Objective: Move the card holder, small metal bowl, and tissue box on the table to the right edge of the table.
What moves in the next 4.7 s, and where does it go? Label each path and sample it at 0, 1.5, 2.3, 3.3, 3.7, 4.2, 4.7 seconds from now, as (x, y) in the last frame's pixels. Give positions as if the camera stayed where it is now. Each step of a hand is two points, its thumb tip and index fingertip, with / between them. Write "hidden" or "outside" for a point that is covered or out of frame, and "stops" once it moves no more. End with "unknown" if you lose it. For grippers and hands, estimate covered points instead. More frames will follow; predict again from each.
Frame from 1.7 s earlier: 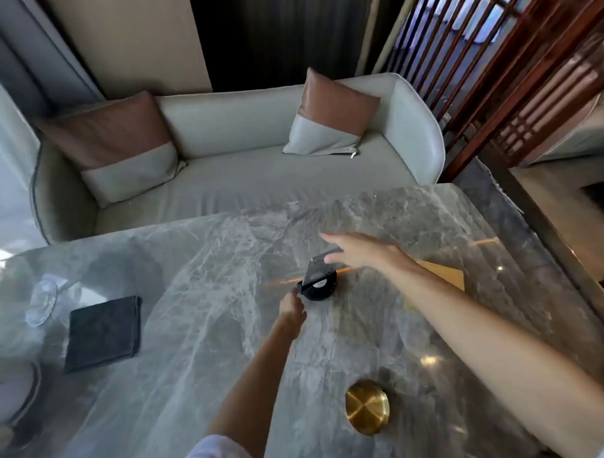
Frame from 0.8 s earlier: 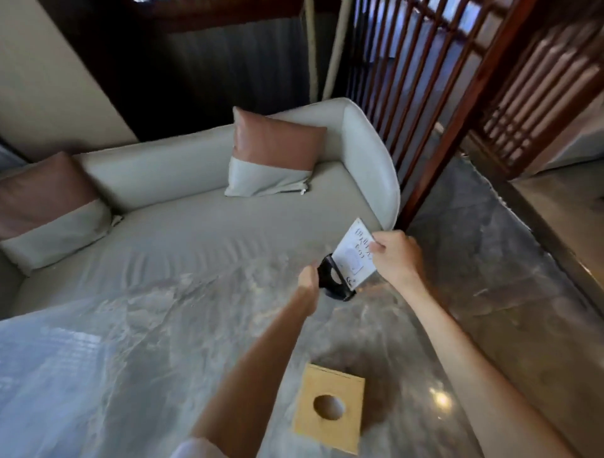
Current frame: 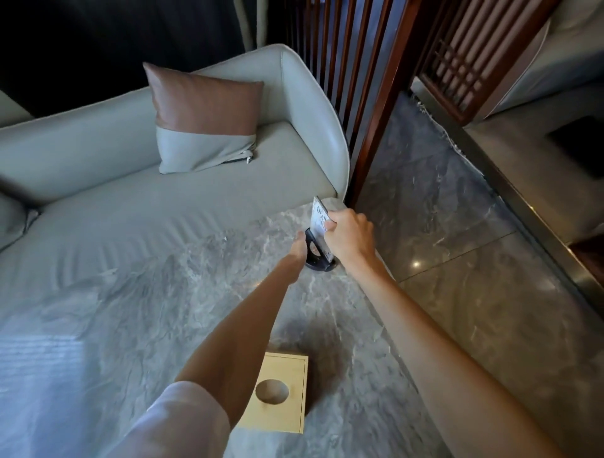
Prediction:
small gold metal bowl: outside outside outside (353, 322) stops
left hand: (303, 235)/(320, 248) outside outside (355, 346)/(352, 348) (273, 363)/(280, 345) (202, 439)/(204, 408) (253, 403)/(247, 389)
right hand: (335, 226)/(335, 235) outside outside (368, 332)/(370, 307) (355, 346)/(358, 326) (329, 440)/(342, 405) (276, 394)/(296, 373)

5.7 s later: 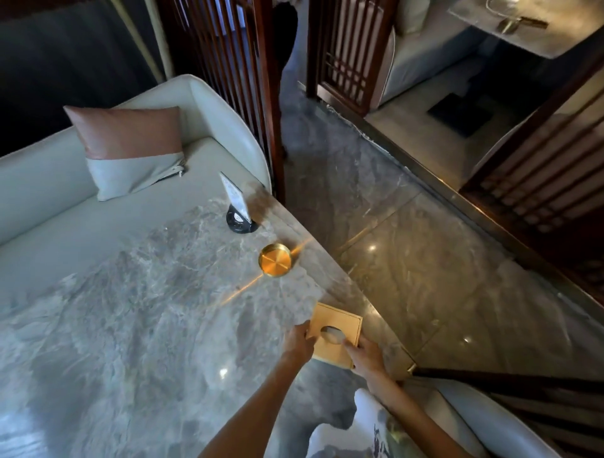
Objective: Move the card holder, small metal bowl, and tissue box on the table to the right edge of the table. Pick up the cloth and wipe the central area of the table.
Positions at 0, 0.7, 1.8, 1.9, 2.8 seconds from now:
left hand: (315, 337)/(315, 328) (240, 367)/(233, 346) outside outside outside
right hand: (339, 338)/(343, 340) (290, 345)/(300, 321) outside/(105, 407) outside/(76, 423) outside

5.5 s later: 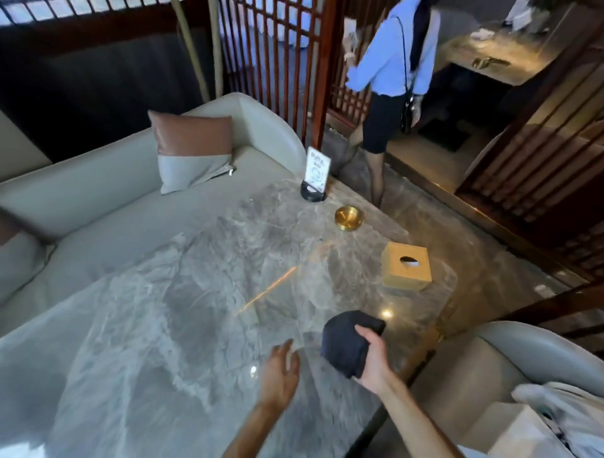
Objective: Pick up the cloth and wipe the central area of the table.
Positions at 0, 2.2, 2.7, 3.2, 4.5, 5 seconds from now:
dark gray cloth: (349, 342) hidden (233, 308) (231, 312) (251, 318) (268, 291)
left hand: (295, 352)/(292, 342) (202, 340)/(185, 326) stops

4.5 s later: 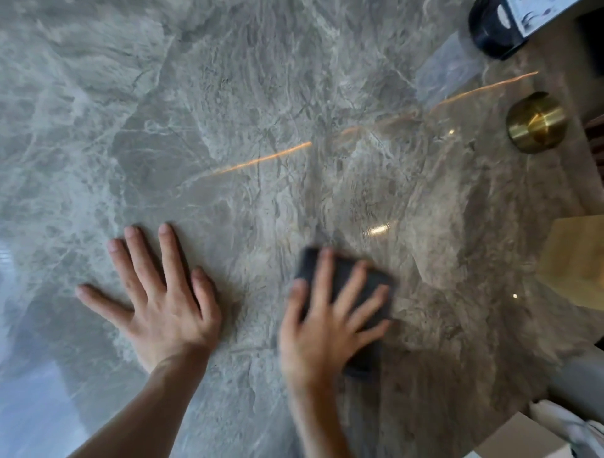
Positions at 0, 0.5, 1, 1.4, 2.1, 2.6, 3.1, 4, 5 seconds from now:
dark gray cloth: (342, 307) (392, 245) (349, 324) (339, 294) (330, 291) (320, 186) (293, 93) (298, 118) (312, 225)
right hand: (297, 281)/(328, 249) (345, 229)/(360, 193) (340, 372)/(305, 357) (337, 339)/(303, 332) (344, 340)/(310, 347) (326, 223)/(291, 221) (249, 125)/(229, 87) (263, 155)/(242, 118) (304, 269)/(268, 257)

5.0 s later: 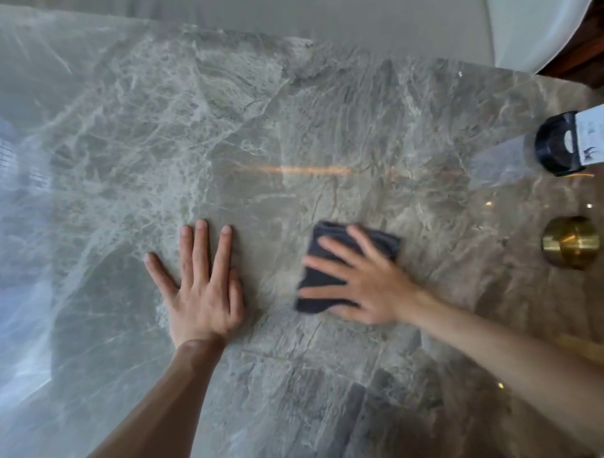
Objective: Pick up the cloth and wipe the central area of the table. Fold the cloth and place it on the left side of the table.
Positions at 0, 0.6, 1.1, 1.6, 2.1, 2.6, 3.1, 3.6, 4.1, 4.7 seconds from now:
dark gray cloth: (344, 267) (437, 217) (406, 245) (314, 344) (342, 410) (364, 372) (345, 254) outside outside hidden
left hand: (230, 276)/(222, 232) (230, 274)/(219, 231) (233, 278)/(223, 232) (232, 275)/(223, 232) (232, 276)/(225, 233) (232, 275)/(223, 231) (233, 277)/(225, 232) (238, 369)/(225, 318) outside unknown
right hand: (325, 302)/(299, 281) (420, 192)/(443, 173) (382, 228)/(405, 207) (273, 350)/(280, 313) (301, 424)/(298, 389) (334, 392)/(318, 362) (315, 262)/(304, 233) outside outside unknown

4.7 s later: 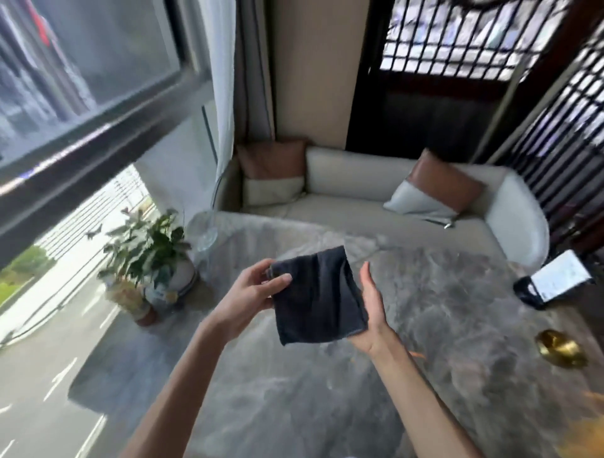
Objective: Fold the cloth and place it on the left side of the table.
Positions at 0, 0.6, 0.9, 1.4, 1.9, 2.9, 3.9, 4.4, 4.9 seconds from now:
dark gray cloth: (317, 297) (315, 239) (283, 237) (231, 261) (229, 269) (231, 275) stops
left hand: (291, 279)/(294, 276) (296, 214)/(279, 224) (261, 215)/(258, 214) (209, 255)/(212, 254) (208, 274)/(214, 276) (221, 290)/(229, 261) (219, 293)/(225, 276) (237, 335)/(236, 320) (276, 334)/(275, 322)
right hand: (363, 261)/(318, 272) (344, 215)/(340, 219) (311, 208)/(310, 209) (252, 257)/(253, 254) (240, 290)/(240, 285) (239, 290)/(244, 263) (243, 289)/(254, 271) (281, 333)/(295, 309) (326, 338)/(344, 323)

